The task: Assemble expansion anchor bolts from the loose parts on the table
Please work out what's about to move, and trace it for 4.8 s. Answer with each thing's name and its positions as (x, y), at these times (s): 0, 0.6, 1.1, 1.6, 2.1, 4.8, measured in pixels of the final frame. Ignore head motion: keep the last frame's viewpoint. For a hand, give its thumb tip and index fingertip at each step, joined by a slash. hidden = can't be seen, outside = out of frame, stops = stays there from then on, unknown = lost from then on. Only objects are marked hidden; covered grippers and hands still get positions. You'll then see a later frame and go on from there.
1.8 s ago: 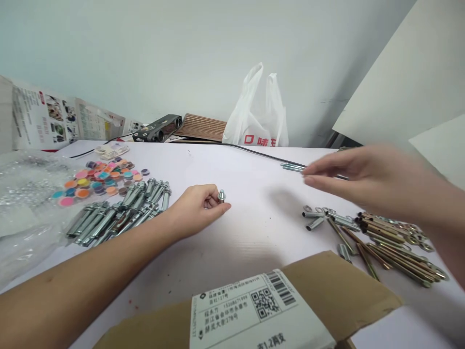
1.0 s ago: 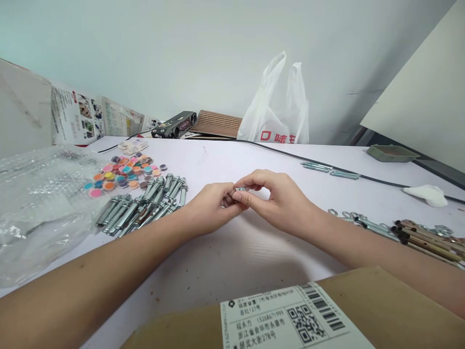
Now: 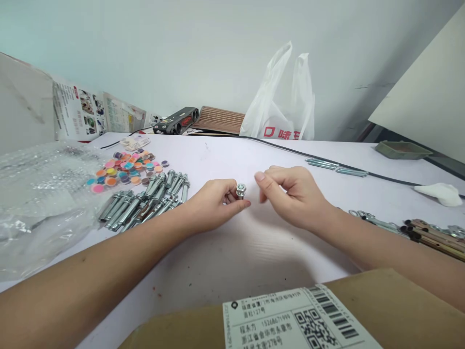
silver anchor bolt with sleeve: (240, 191) (241, 194) (241, 195) (241, 196) (221, 193) (193, 194)
silver hex nut: (240, 187) (242, 191) (242, 193) (243, 194) (223, 182) hidden
left hand: (251, 204)/(237, 207) (251, 204)/(242, 207) (251, 204)/(240, 207) (251, 203)/(239, 207) (229, 197)/(211, 204) (246, 217)/(244, 220)
right hand: (255, 181)/(258, 203) (254, 180)/(254, 200) (257, 177)/(267, 209) (258, 177)/(268, 210) (262, 173)/(265, 202) (374, 169)/(369, 170)

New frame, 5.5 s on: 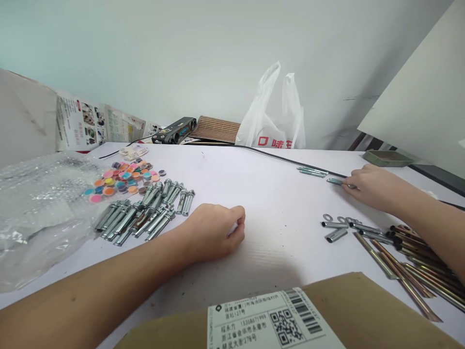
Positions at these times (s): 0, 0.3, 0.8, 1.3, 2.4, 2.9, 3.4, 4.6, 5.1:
silver threaded bolt: (343, 180) (344, 182) (237, 196) (231, 196) (236, 201) (234, 202) (236, 200) stops
tarnished metal sleeve: hidden hidden (268, 195) (257, 202) (255, 190) (244, 194) (238, 198) (236, 199) (237, 202)
left hand: (237, 226)/(237, 227) (237, 226)/(238, 227) (252, 212)/(252, 218) (241, 201)/(242, 207) (243, 206)/(239, 216) (244, 206)/(244, 213) (241, 209)/(238, 217) (243, 210)/(242, 214) (242, 213)/(242, 213)

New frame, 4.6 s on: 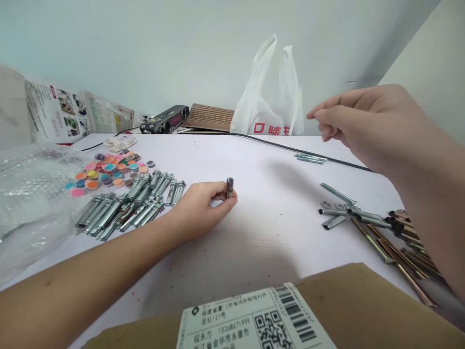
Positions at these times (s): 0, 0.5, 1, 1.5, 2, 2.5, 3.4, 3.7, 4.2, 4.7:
flat silver washer: (339, 207) (339, 207) (339, 207) (343, 205) (303, 175) (230, 182) (230, 188) stops
small spring washer: hidden hidden hidden hidden hidden hidden hidden hidden (378, 214) (320, 204)
right hand: (321, 116)/(314, 127) (311, 167)/(318, 166) (357, 202)/(353, 202) (348, 207)/(344, 206) (307, 179)/(315, 183) (236, 185)/(231, 181) (386, 189)/(394, 199) (396, 209)/(395, 214) (377, 212)/(391, 222) unknown

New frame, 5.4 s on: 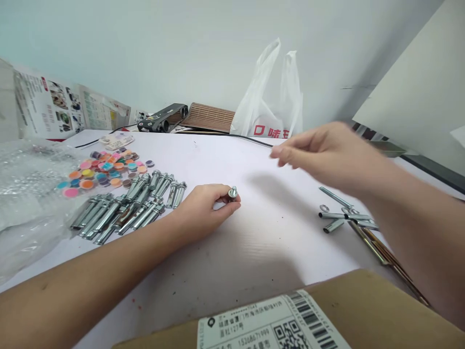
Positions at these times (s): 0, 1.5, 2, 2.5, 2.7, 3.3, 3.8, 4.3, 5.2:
silver hex nut: hidden hidden (450, 230) (409, 200) (390, 185) (236, 185) (231, 191) (234, 189) (236, 196)

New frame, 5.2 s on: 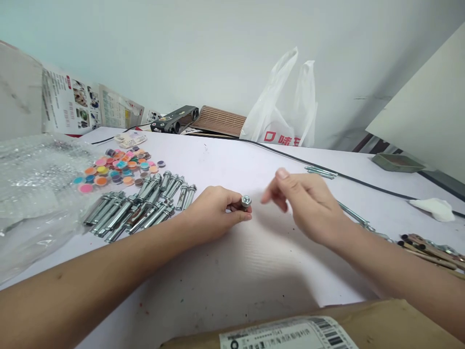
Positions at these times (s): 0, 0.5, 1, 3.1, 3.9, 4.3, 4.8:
silver threaded bolt: (244, 204) (234, 181) (188, 196) (195, 198) stops
tarnished metal sleeve: (240, 206) (234, 184) (187, 201) (194, 200) stops
flat silver washer: (246, 203) (236, 178) hidden hidden hidden hidden hidden
silver hex nut: (247, 201) (237, 175) hidden hidden hidden hidden hidden
silver threaded bolt: (354, 214) (354, 214) (354, 214) (248, 198) stops
silver metal sleeve: (347, 240) (347, 240) (347, 240) hidden (267, 169) (261, 181) (254, 191)
left hand: (250, 215)/(249, 218) (241, 196)/(221, 206) (198, 192)/(174, 198) (253, 207)/(252, 213) (253, 210)/(252, 212) (253, 209)/(245, 220) (252, 207)/(244, 220)
right hand: (277, 176)/(276, 212) (343, 128)/(311, 184) unknown

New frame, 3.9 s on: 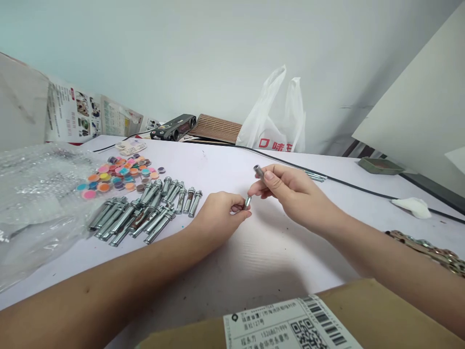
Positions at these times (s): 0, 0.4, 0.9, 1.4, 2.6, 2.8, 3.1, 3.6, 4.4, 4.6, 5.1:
silver metal sleeve: (262, 174) (257, 186) (251, 195) (248, 201) (246, 205) (247, 203) (246, 204) (250, 202) (248, 203) (248, 203) (242, 201)
flat silver washer: (330, 221) (330, 221) (330, 221) (330, 221) (248, 197) (250, 196) (247, 201) (249, 199) (247, 200) (248, 200) (242, 197)
small spring washer: hidden hidden hidden hidden hidden hidden hidden (351, 224) (351, 224) (351, 223) (308, 189)
left hand: (250, 212)/(249, 215) (250, 212)/(243, 222) (249, 209)/(242, 222) (247, 212)/(247, 214) (251, 210)/(245, 216) (252, 210)/(245, 216) (252, 211)/(247, 216) (253, 207)/(246, 214) (252, 209)/(246, 215) (252, 209)/(247, 215) (246, 207)/(242, 212)
right hand: (266, 173)/(258, 184) (256, 186)/(256, 193) (250, 200)/(249, 199) (341, 208)/(345, 210) (251, 191)/(267, 209) (251, 193)/(271, 210) (275, 188)/(296, 200) (366, 219)/(366, 224) (357, 217)/(362, 225) (356, 219)/(358, 226) (312, 189)/(312, 194)

